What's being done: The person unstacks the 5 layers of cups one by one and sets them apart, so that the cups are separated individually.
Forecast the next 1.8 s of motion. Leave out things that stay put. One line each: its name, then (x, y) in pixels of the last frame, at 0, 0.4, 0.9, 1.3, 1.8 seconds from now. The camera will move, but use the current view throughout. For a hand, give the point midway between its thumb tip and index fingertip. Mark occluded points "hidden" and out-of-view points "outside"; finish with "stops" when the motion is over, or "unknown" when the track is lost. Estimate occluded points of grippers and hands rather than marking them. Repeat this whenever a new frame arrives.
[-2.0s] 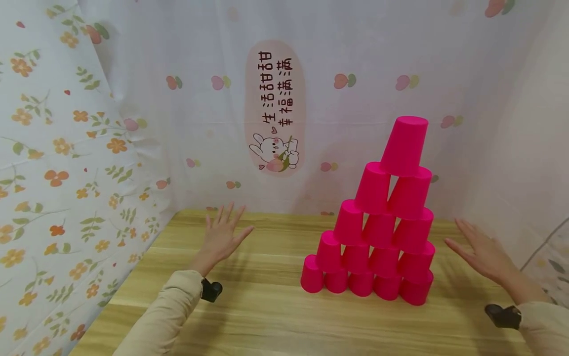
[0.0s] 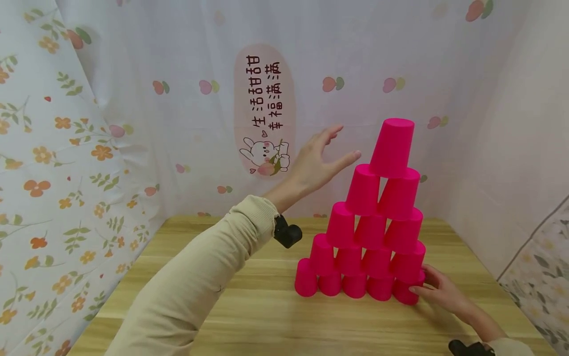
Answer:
pink plastic cup: (392, 148) (392, 148) (393, 148) (393, 146) (380, 138)
left hand: (356, 139) (380, 127) (398, 136) (399, 145) (385, 135)

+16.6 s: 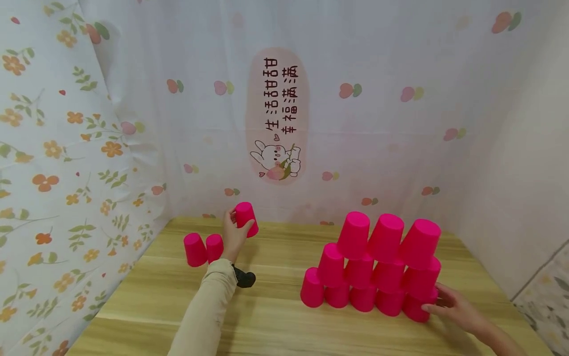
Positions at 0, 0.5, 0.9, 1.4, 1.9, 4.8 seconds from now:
pink plastic cup: (246, 220) (240, 246) (236, 251) stops
pink plastic cup: (354, 235) (354, 235) (354, 235) (354, 235) (354, 235) (256, 219)
left hand: (247, 215) (242, 243) (238, 249) (238, 248) (238, 249) (261, 211)

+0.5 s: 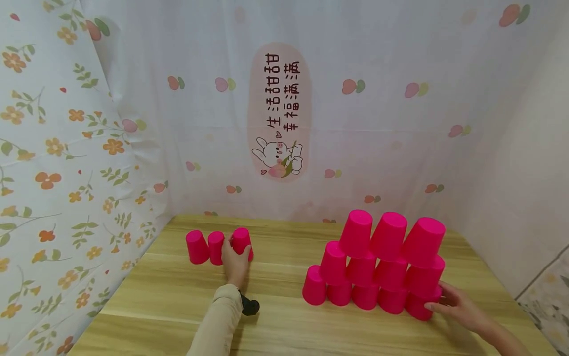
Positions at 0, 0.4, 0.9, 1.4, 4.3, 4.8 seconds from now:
pink plastic cup: (357, 232) (357, 232) (357, 232) (357, 232) (257, 217) (195, 234)
left hand: (244, 241) (240, 246) (240, 245) (240, 247) (262, 209) (198, 228)

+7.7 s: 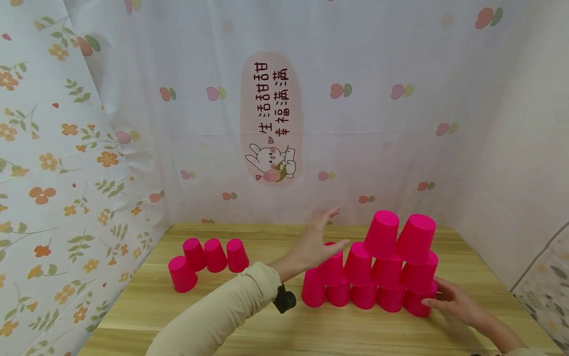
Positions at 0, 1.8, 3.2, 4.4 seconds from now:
pink plastic cup: (381, 234) (357, 223) (211, 272) (204, 274)
left hand: (348, 224) (365, 214) (212, 264) (201, 265)

